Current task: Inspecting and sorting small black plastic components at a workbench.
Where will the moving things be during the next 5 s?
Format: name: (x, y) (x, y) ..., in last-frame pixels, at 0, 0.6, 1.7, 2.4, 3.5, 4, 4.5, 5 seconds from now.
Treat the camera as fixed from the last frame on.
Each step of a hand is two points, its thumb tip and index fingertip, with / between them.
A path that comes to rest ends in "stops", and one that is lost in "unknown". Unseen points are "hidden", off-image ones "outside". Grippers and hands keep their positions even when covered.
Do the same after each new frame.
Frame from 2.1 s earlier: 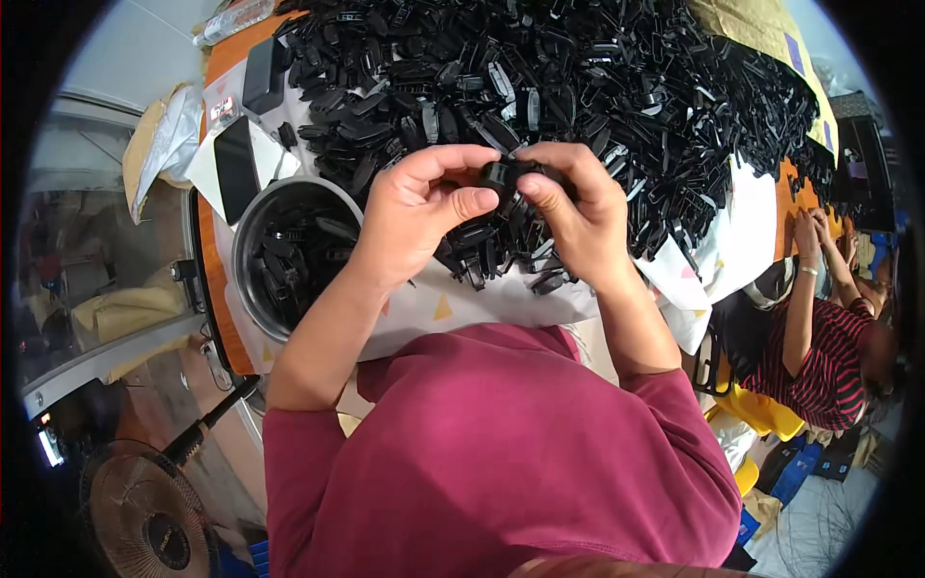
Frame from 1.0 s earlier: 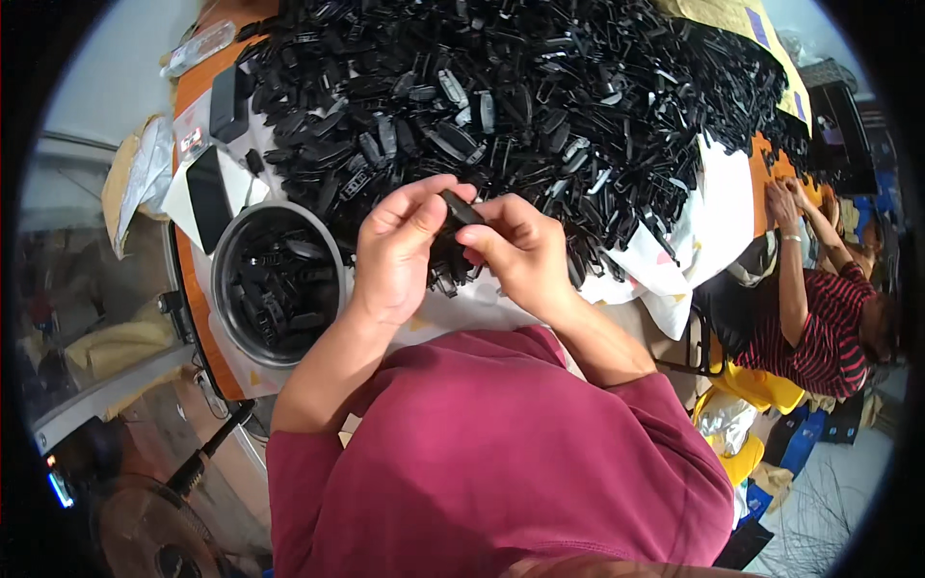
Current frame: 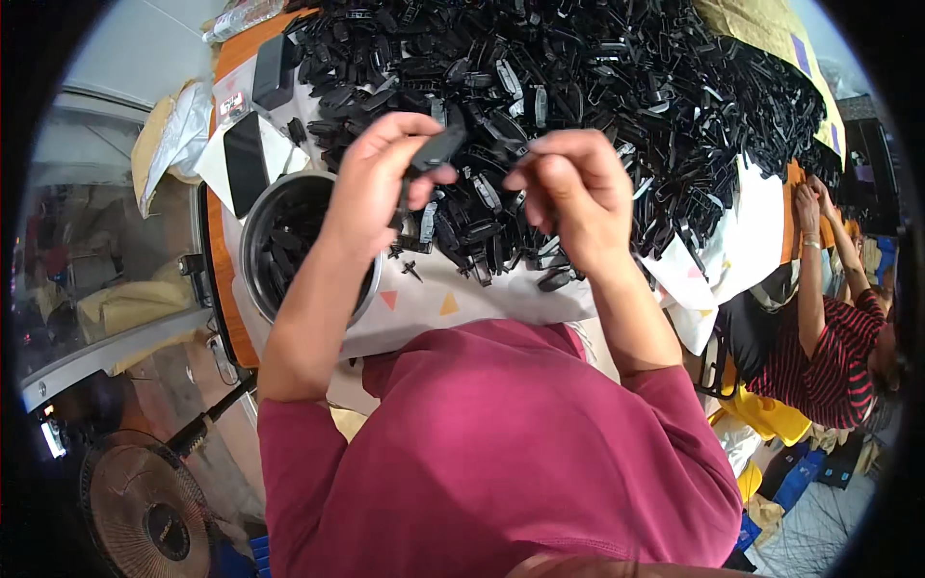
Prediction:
black plastic shell: (439, 147) (493, 179) (515, 199) hidden hidden hidden hidden hidden
black plastic clip: (523, 159) (524, 185) hidden hidden hidden hidden hidden hidden
black plastic shell: hidden hidden hidden hidden (495, 166) (501, 181) (514, 205) (336, 217)
left hand: (423, 137)/(438, 131) (500, 202)/(469, 185) (491, 186)/(505, 169) (366, 164)/(357, 163) (494, 190)/(494, 149) (496, 199)/(491, 159) (490, 195)/(500, 172) (344, 217)/(332, 200)
right hand: (550, 153)/(536, 139) (542, 169)/(530, 157) (509, 215)/(516, 204) (638, 113)/(651, 110) (530, 189)/(529, 143) (545, 198)/(529, 159) (508, 224)/(520, 187) (647, 138)/(650, 126)

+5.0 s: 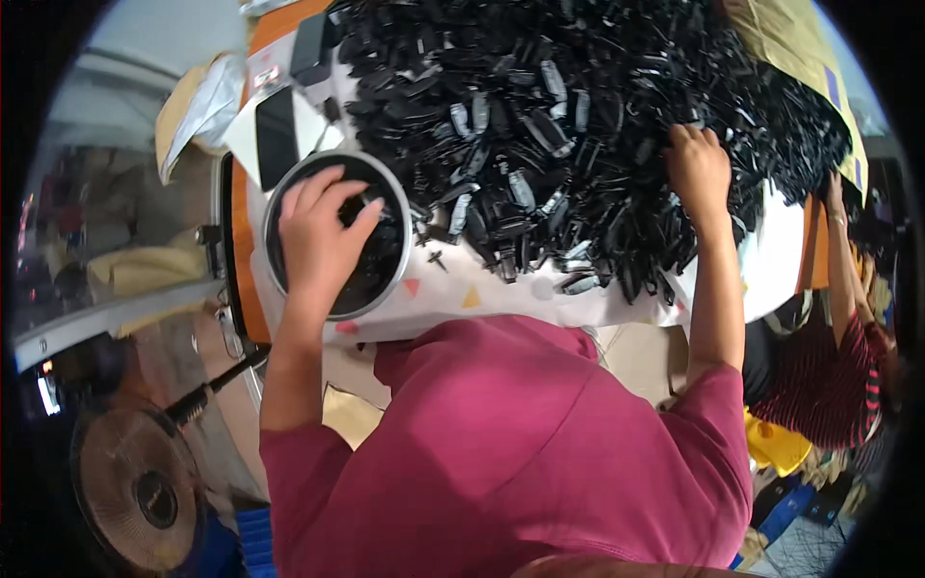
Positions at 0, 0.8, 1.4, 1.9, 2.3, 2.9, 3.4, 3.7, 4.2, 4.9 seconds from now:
black plastic shell: hidden (504, 177) (518, 193) (552, 198) (435, 140) hidden hidden hidden hidden hidden
black plastic clip: hidden (568, 150) (540, 205) hidden hidden hidden hidden hidden hidden hidden
black plastic shell: hidden hidden hidden hidden hidden hidden (518, 138) (512, 145) (524, 148) (541, 165)
left hand: (370, 203)/(359, 185) (510, 198)/(509, 155) (518, 211)/(498, 131) (522, 184)/(511, 134) (408, 112)/(418, 101) (478, 117)/(464, 110) (529, 159)/(529, 124) (521, 166)/(518, 138) (537, 163)/(535, 141) (550, 184)/(549, 154)
right hand: (675, 151)/(679, 139) (558, 172)/(584, 163) (545, 220)/(541, 181) (544, 222)/(550, 207) (654, 142)/(647, 123) (654, 147)/(654, 133) (652, 137)/(652, 129) (654, 164)/(648, 136) (612, 182)/(616, 164) (605, 168)/(610, 164)

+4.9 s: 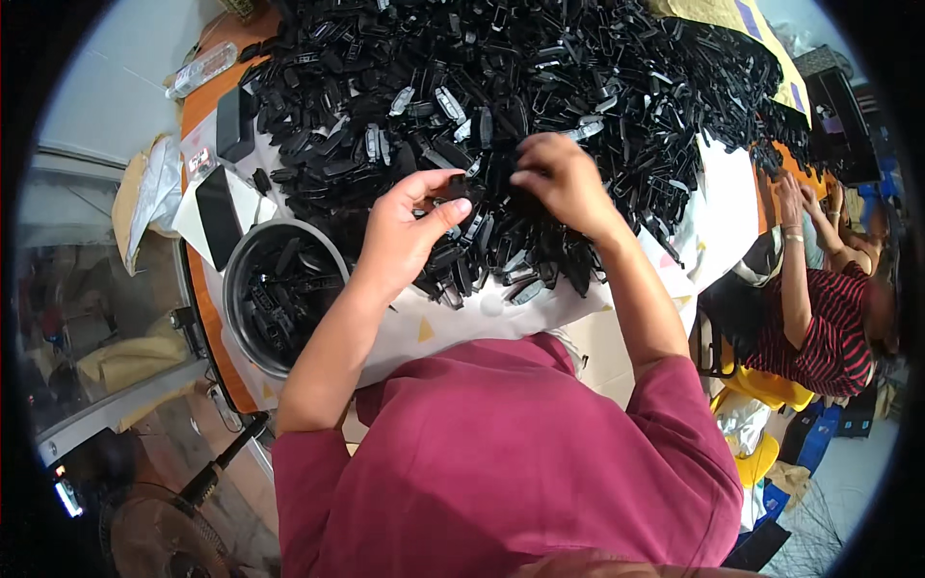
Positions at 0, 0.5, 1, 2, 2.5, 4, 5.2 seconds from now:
black plastic shell: (454, 189) (469, 190) (476, 195) hidden hidden hidden hidden
black plastic shell: hidden hidden hidden hidden (437, 148) (479, 203) hidden
left hand: (465, 206)/(460, 177) (470, 215)/(458, 182) (472, 210)/(472, 180) (434, 111)/(444, 101) (435, 153)/(419, 120) (480, 219)/(476, 186) (376, 138)/(360, 143)
right hand: (523, 173)/(528, 168) (510, 205)/(501, 168) (504, 218)/(494, 184) (570, 160)/(562, 148) (536, 186)/(540, 171) (517, 184)/(509, 195) (568, 118)/(574, 105)

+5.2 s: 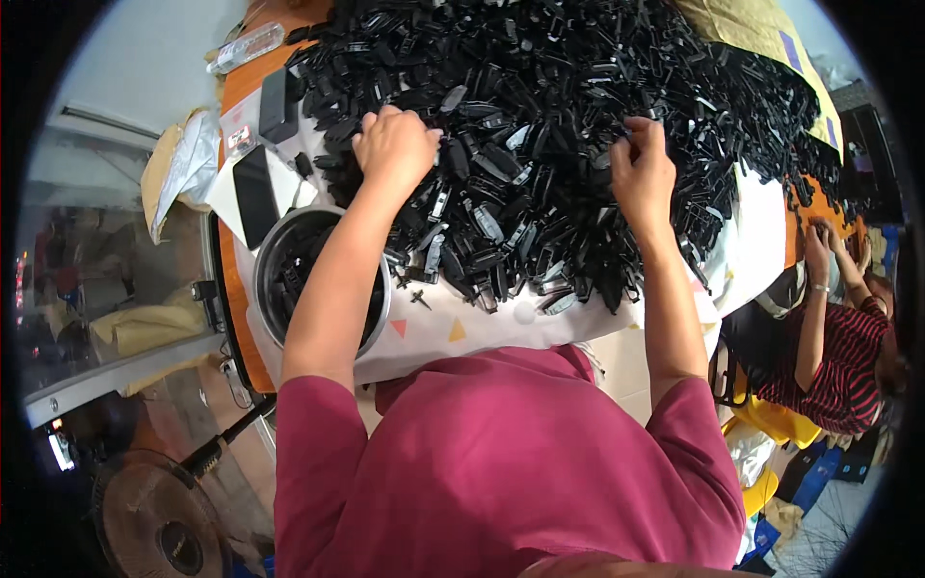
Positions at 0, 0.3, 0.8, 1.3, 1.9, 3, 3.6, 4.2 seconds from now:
black plastic shell: hidden (440, 147) (501, 177) (517, 190) (525, 191) hidden hidden hidden
black plastic clip: hidden (592, 165) (527, 187) hidden hidden hidden hidden hidden
black plastic shell: hidden hidden hidden hidden hidden (477, 111) (550, 137) (536, 168)
left hand: (431, 132)/(414, 135) (440, 150)/(427, 137) (515, 205)/(487, 160) (523, 220)/(501, 174) (527, 205)/(519, 172) (472, 115)/(465, 103) (542, 157)/(541, 128) (543, 185)/(540, 154)
right hand: (623, 137)/(630, 125) (593, 151)/(595, 151) (532, 202)/(530, 162) (559, 217)/(548, 174) (543, 216)/(545, 188) (603, 121)/(605, 106) (578, 160)/(581, 118) (563, 199)/(562, 165)

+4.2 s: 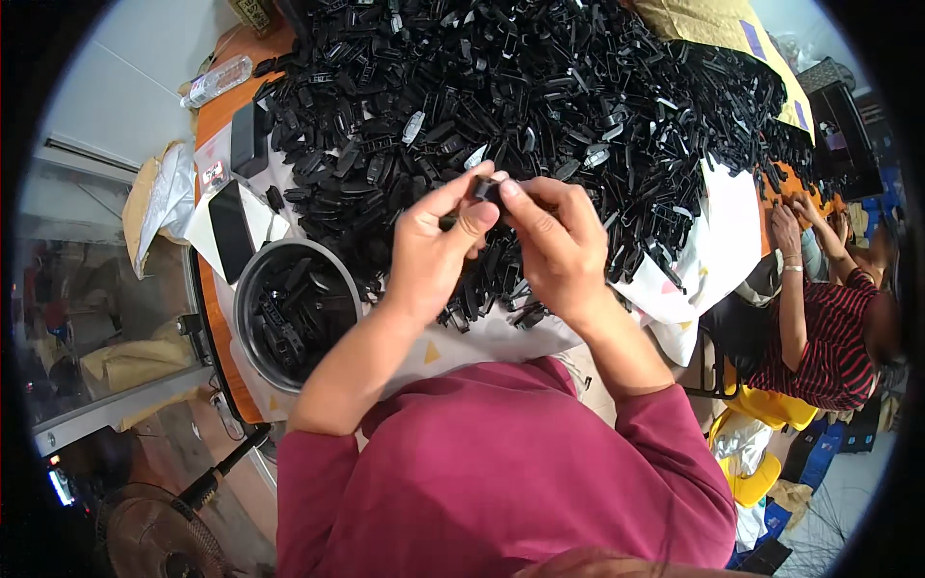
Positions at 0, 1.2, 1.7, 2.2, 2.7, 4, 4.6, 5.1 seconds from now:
black plastic shell: hidden (418, 152) (470, 173) (491, 194) (476, 201) hidden hidden hidden
black plastic clip: hidden (542, 142) (515, 184) (513, 206) hidden hidden hidden hidden
black plastic shell: hidden hidden hidden hidden hidden (440, 157) (454, 183) (473, 201)
black plastic clip: hidden hidden hidden hidden hidden (549, 155) (487, 193) hidden
left hand: (492, 205)/(489, 174) (449, 157)/(440, 144) (473, 187)/(471, 153) (482, 209)/(479, 172) (479, 210)/(479, 182) (444, 174)/(440, 149) (458, 213)/(453, 166) (471, 226)/(465, 183)
right hand: (515, 216)/(508, 184) (536, 155)/(541, 145) (527, 202)/(521, 166) (529, 217)/(518, 179) (499, 231)/(496, 199) (542, 170)/(540, 135) (505, 200)/(487, 166) (506, 217)/(495, 180)

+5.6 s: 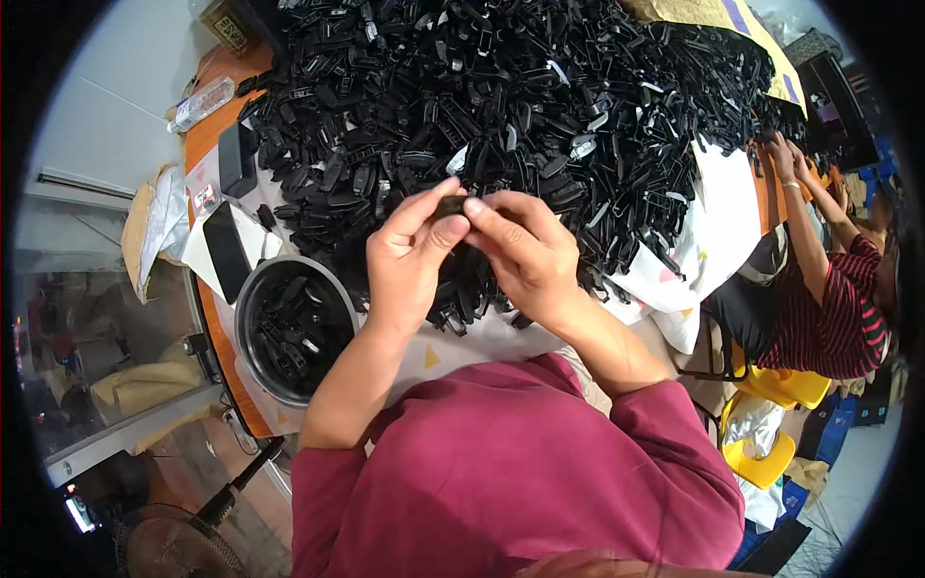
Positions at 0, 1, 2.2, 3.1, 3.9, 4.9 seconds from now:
black plastic shell: hidden (408, 171) (463, 206) hidden hidden hidden
black plastic clip: hidden (525, 149) (500, 200) hidden hidden hidden
black plastic shell: hidden hidden hidden hidden (410, 171) (478, 199)
left hand: (459, 220)/(452, 184) (436, 172)/(433, 137) (467, 217)/(461, 180) (404, 158)/(387, 149) (409, 178)/(413, 159) (479, 224)/(465, 185)
right hand: (478, 239)/(479, 196) (537, 123)/(530, 103) (483, 208)/(484, 201) (519, 145)/(519, 123) (546, 156)/(541, 131) (521, 176)/(512, 183)

